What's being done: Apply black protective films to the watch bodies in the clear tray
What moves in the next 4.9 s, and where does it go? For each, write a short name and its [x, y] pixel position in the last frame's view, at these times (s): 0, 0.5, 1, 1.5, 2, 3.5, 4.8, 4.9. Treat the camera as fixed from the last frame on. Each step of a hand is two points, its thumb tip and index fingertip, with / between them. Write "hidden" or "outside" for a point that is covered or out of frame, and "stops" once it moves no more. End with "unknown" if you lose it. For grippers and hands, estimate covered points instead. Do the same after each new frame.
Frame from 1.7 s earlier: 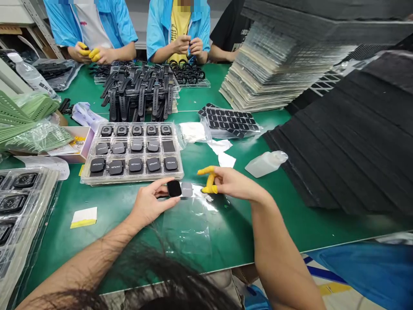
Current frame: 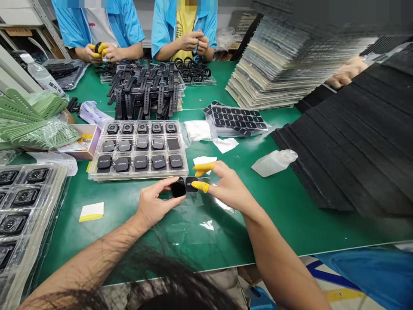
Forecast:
black square watch body: [178, 188] [173, 181] [179, 190] [180, 191] [179, 191] [174, 144] stops
black square watch body: [171, 127] [171, 127] [171, 127] [171, 127] [171, 127] [174, 137] [177, 189] [176, 186]
white cleaning wipe: [204, 162] [204, 162] [204, 162] [204, 162] [204, 162] [204, 162] [194, 159] [185, 184]
nearly empty clear backing sheet: [191, 224] [188, 225] [183, 229] stops
black protective film with logo: [192, 184] [189, 181] [181, 190] [182, 191] [180, 190] [174, 143] stops
right hand: [196, 180]/[195, 170] [196, 174]/[196, 175] [180, 188]/[184, 183] [181, 189]/[184, 183] [181, 185]/[184, 178] [168, 145]/[176, 139] [197, 159]/[195, 159] [185, 176]/[182, 177]

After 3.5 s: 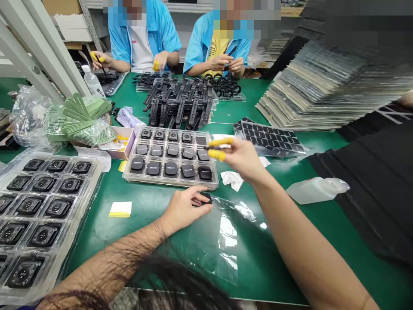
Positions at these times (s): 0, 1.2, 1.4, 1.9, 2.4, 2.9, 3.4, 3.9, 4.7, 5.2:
black square watch body: [210, 147] [206, 200] [205, 197] [204, 196] [206, 198] [206, 198] [207, 198] [207, 199] [208, 202] [209, 203]
white cleaning wipe: [232, 180] [223, 172] [215, 196] [209, 195] [230, 190] [251, 184] stops
nearly empty clear backing sheet: [213, 239] [213, 239] [213, 239] [213, 239] [213, 239] [227, 242] [220, 241] [215, 246] stops
black protective film with logo: [205, 197] hidden hidden hidden hidden [216, 200] [217, 198] [232, 199] [209, 202] [210, 203]
left hand: [212, 210]/[209, 191] [215, 212]/[209, 192] [212, 212]/[208, 191] [211, 210]/[208, 191] [211, 210]/[209, 193] [212, 217]/[219, 213] [215, 221]/[224, 221] [214, 212]/[210, 191] [213, 215]/[211, 195] [213, 214]/[211, 195]
right hand: [204, 154]/[210, 150] [228, 172]/[225, 172] [218, 188]/[214, 189] [211, 197]/[209, 197] unknown

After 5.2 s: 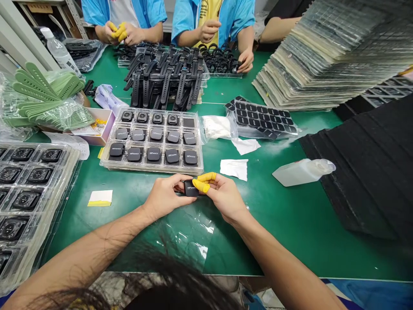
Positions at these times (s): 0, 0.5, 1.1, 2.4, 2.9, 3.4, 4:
black square watch body: [191, 189] [193, 189] [211, 156] [188, 121] stops
black square watch body: [173, 120] [173, 120] [173, 120] [189, 184] [188, 183] hidden hidden
white cleaning wipe: [234, 169] [234, 169] [234, 169] [234, 169] [234, 166] [178, 185] [178, 188]
black protective film with logo: [192, 189] [193, 187] [207, 155] [188, 120] stops
right hand: [190, 185]/[196, 181] [185, 191]/[193, 188] [206, 149]/[208, 144] [185, 181]/[188, 180] [239, 175]/[246, 182] [191, 180]/[188, 182] [195, 177]/[193, 179]

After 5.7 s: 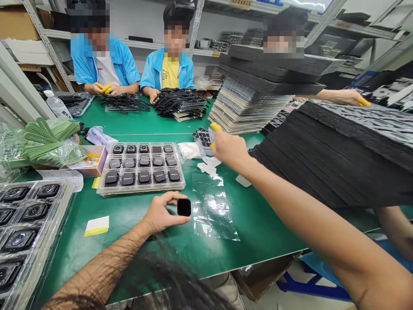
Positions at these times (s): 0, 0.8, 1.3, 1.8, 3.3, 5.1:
black square watch body: [184, 207] [177, 196] [179, 198] [179, 198] [179, 198] [182, 200]
sheet of black protective films: [205, 139] [183, 225] [185, 222] [185, 222] [179, 233] [177, 238]
black protective film with logo: hidden [192, 190] [193, 188] [193, 188] [187, 196] [181, 199]
left hand: [189, 219]/[185, 201] [183, 206]/[178, 190] [183, 206]/[179, 191] [183, 206]/[180, 191] [183, 209]/[181, 192] [184, 211]/[184, 194]
right hand: [214, 146]/[215, 137] [196, 192]/[201, 179] [198, 188]/[203, 179] [200, 188]/[207, 180] [188, 195]/[191, 190] [176, 200]/[182, 198]

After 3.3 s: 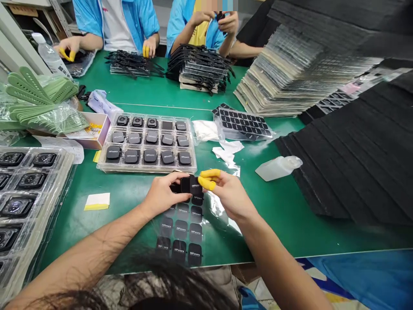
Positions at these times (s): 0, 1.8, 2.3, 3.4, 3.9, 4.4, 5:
black square watch body: [186, 184] [189, 188] [199, 183] [168, 126] stops
black square watch body: [152, 123] [152, 123] [152, 123] [172, 148] [187, 188] [186, 184] [186, 183]
white cleaning wipe: [224, 155] [224, 155] [224, 155] [224, 155] [224, 155] [224, 155] [203, 169]
black protective film with logo: [196, 185] [189, 186] [199, 182] [168, 125] stops
right hand: [198, 185]/[201, 178] [183, 187]/[189, 185] [196, 172]/[198, 177] [166, 147]/[172, 145] [188, 182]/[187, 181] [215, 180]/[216, 178] unknown

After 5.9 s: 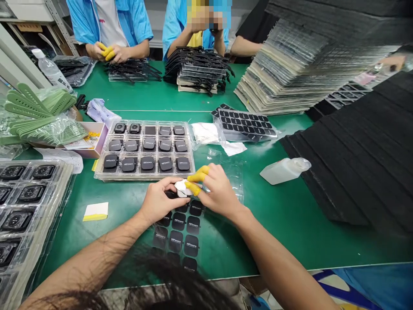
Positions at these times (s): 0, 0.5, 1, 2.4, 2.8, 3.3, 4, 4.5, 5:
black square watch body: [181, 190] [182, 191] [183, 191] [184, 191] [184, 192] [185, 192] [187, 197] [188, 195] [164, 135]
white cleaning wipe: [183, 188] [182, 185] hidden [216, 178] stops
sheet of black protective films: [178, 226] [178, 226] [185, 222] [183, 238] [183, 238] [183, 238] [183, 238] [183, 238] [181, 235]
black protective film with logo: hidden hidden hidden [187, 193] [184, 192] [185, 192] [188, 197] [188, 193] [165, 134]
left hand: [187, 201]/[185, 183] [187, 200]/[183, 183] [188, 198]/[184, 181] [187, 200]/[185, 182] [188, 201]/[186, 183] [188, 201]/[186, 184] [193, 208]/[191, 189] [192, 208]/[191, 188] [182, 200]/[193, 189]
right hand: [184, 187]/[184, 187] [192, 181]/[193, 184] [189, 184]/[194, 173] [189, 191]/[195, 186] [184, 191]/[190, 188] [184, 191]/[190, 187] [183, 185]/[191, 195] [180, 195]/[187, 194] [165, 135]/[167, 133]

